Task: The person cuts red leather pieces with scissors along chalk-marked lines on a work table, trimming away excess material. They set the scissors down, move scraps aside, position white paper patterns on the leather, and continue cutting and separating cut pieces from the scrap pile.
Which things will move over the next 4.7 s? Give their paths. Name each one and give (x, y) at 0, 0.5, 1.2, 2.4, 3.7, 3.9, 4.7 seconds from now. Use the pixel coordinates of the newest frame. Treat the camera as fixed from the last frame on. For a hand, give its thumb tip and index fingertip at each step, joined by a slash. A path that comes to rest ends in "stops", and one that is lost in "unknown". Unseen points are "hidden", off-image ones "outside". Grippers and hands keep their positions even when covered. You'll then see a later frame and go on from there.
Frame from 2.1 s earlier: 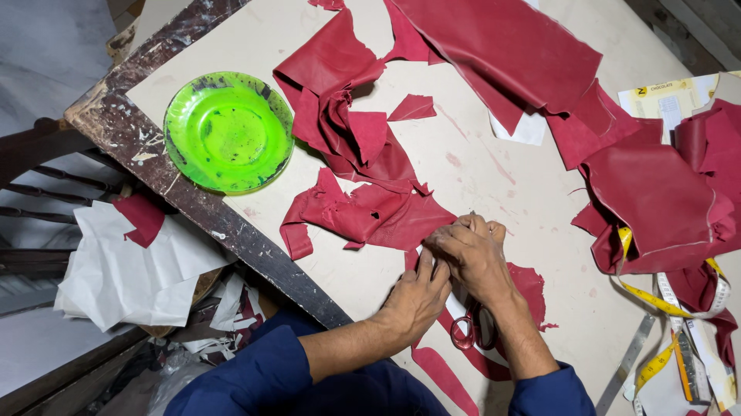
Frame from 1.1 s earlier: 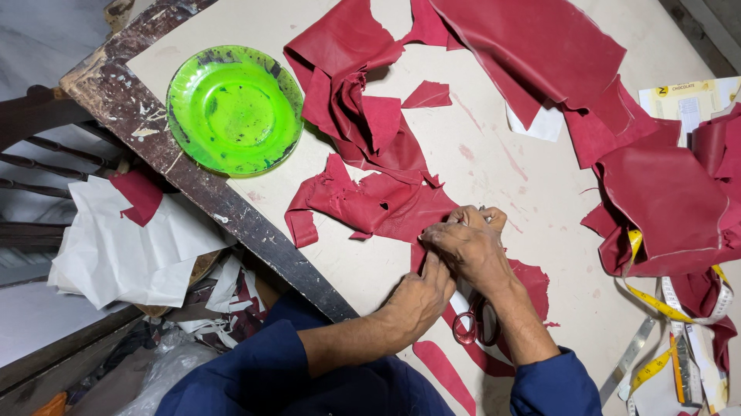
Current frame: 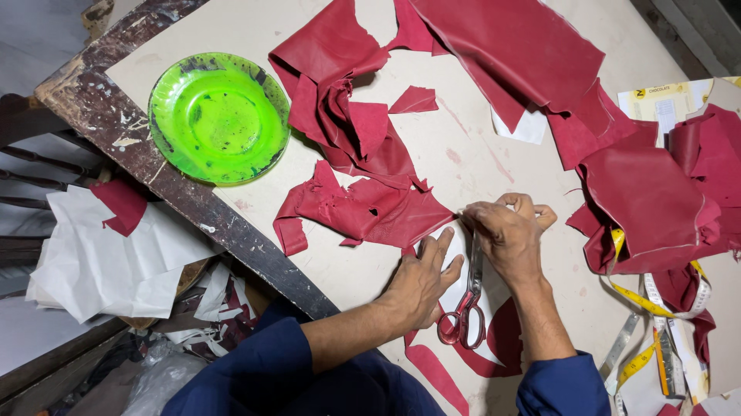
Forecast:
small piece of tailor's chalk: (460, 213) (464, 218) (470, 226) hidden hidden (518, 282) (515, 284)
left hand: (433, 310)/(456, 253) (436, 295)/(443, 260) (429, 290)/(447, 257) (440, 288)/(454, 230) (444, 288)/(473, 248) (447, 288)/(467, 248) (476, 341)/(497, 287)
right hand: (471, 221)/(468, 214) (445, 240)/(438, 230) (478, 247)/(480, 233) (474, 286)/(472, 277) (496, 270)/(500, 264) (516, 288)/(522, 281) (516, 292)/(523, 285)

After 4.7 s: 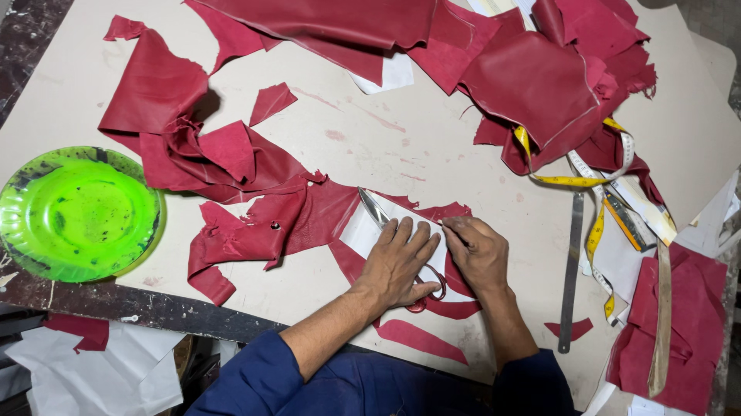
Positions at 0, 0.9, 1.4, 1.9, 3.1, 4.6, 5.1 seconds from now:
small piece of tailor's chalk: (441, 222) (457, 236) (452, 251) (468, 254) (444, 258) (462, 293) (480, 302)
left hand: (436, 289)/(432, 231) (440, 263)/(442, 230) (437, 261)/(443, 231) (437, 257)/(435, 237) (437, 274)/(442, 230) (445, 299)/(444, 231) (444, 304)/(444, 232)
right hand: (446, 229)/(448, 220) (458, 236)/(459, 234) (453, 251)/(455, 249) (471, 254)/(466, 247) (448, 260)/(447, 257) (471, 295)/(462, 288) (491, 305)/(481, 297)

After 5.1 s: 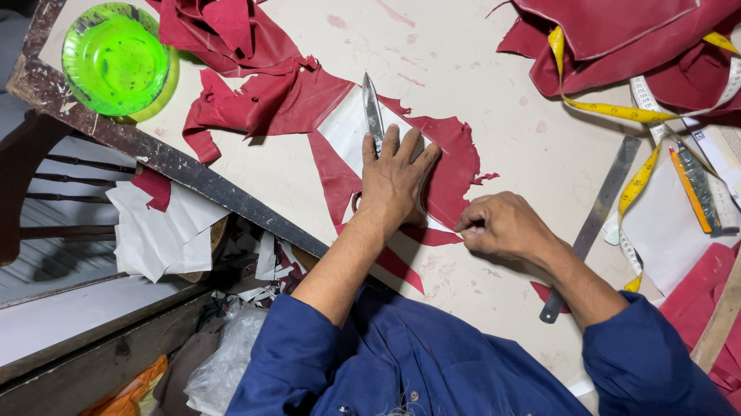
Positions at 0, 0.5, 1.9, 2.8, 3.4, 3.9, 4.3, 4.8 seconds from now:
small piece of tailor's chalk: (460, 233) (464, 237) (449, 228) (452, 263) (452, 256) (436, 256) (420, 250) (397, 288)
left hand: (418, 224)/(434, 144) (416, 222)/(435, 142) (409, 200)/(435, 147) (434, 219)/(450, 223) (421, 216)/(454, 242) (419, 219)/(454, 244) (420, 219)/(455, 244) (423, 200)/(458, 219)
right hand: (470, 238)/(464, 229) (464, 240)/(463, 232) (450, 230)/(450, 221) (451, 269)/(459, 262) (453, 257)/(455, 261) (440, 257)/(440, 260) (424, 251)/(423, 255) (401, 289)/(409, 286)

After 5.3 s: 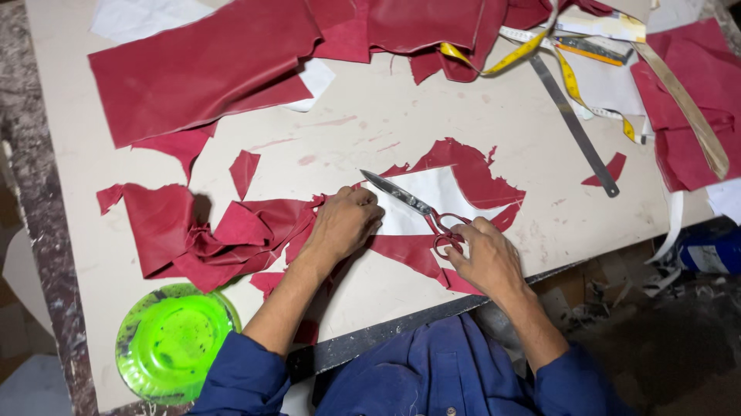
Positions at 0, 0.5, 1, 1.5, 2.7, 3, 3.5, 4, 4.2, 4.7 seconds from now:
red-handled scissors: (424, 209) (424, 209) (424, 209) (424, 209) (424, 209) (424, 209) (424, 209) (416, 202) (423, 194) (443, 189)
small piece of tailor's chalk: (495, 261) (472, 247) (448, 234) (360, 243) (389, 240) (389, 240) (478, 223) (487, 229) (491, 231) (500, 236)
left hand: (376, 223)/(379, 216) (408, 248)/(411, 231) (366, 234)/(376, 214) (363, 234)/(375, 211) (365, 236)/(376, 212) (366, 236)/(376, 211) (365, 234)/(377, 212) (388, 229)/(415, 221) (395, 221)/(428, 217) (410, 219)/(418, 215)
right hand: (451, 249)/(458, 229) (447, 244)/(457, 225) (445, 239)/(438, 221) (367, 244)/(364, 235) (395, 242)/(391, 237) (396, 242)/(394, 237) (458, 228)/(457, 218) (457, 228)/(465, 214) (467, 209)/(468, 189) (503, 241)/(503, 232)

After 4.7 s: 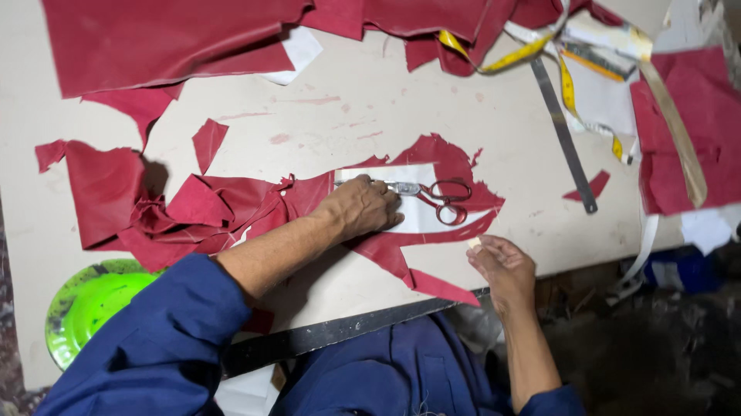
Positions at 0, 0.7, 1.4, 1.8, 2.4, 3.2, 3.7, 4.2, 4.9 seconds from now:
small piece of tailor's chalk: (474, 243) (455, 252) (440, 254) (446, 255) (421, 255) hidden hidden hidden (340, 242)
left hand: (383, 216)/(392, 212) (333, 227)/(414, 224) stops
right hand: (475, 249)/(477, 239) (455, 250)/(456, 249) (439, 248)/(440, 252) (439, 249)/(442, 251) (416, 259)/(420, 250) (363, 265)/(365, 247) (344, 258)/(345, 243) (324, 263)/(326, 252) (343, 246)/(343, 235)

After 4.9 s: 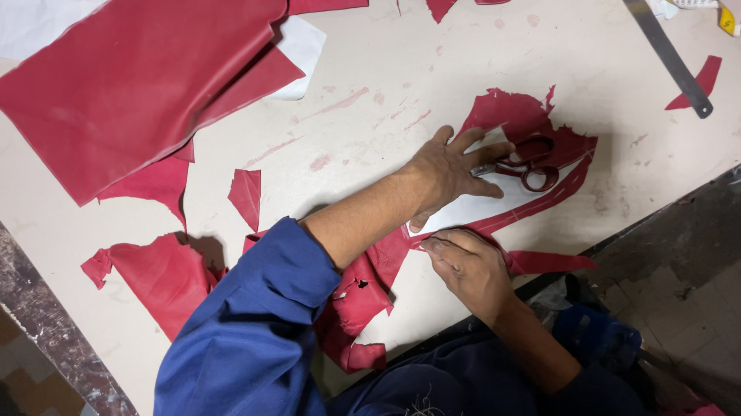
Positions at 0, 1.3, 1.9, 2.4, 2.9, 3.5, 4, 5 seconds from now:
red-handled scissors: (493, 168) (481, 165) (476, 297) (429, 285) (416, 252) (426, 234) (607, 213) (618, 158)
small piece of tailor's chalk: (421, 246) (633, 141) stops
white paper pattern with a curved tip: (477, 199) (477, 199) (477, 199) (477, 199) (477, 199) (477, 199) (477, 199) (469, 176)
chalk-marked red leather piece: (512, 144) (512, 144) (512, 144) (512, 144) (512, 144) (512, 144) (512, 144) (498, 154)
left hand: (408, 232)/(500, 198) (403, 282)/(395, 257) (393, 268)/(390, 260) (396, 272)/(393, 261) (397, 274)/(396, 263) (403, 286)/(403, 277) (425, 163)/(412, 157) (448, 167)/(424, 127)
right hand: (431, 252)/(427, 241) (538, 158)/(522, 145) (508, 318)/(514, 335) (430, 304)/(442, 333) (417, 272)/(428, 302) (414, 256)/(425, 277) (574, 265)/(596, 257) (610, 199)/(606, 202)

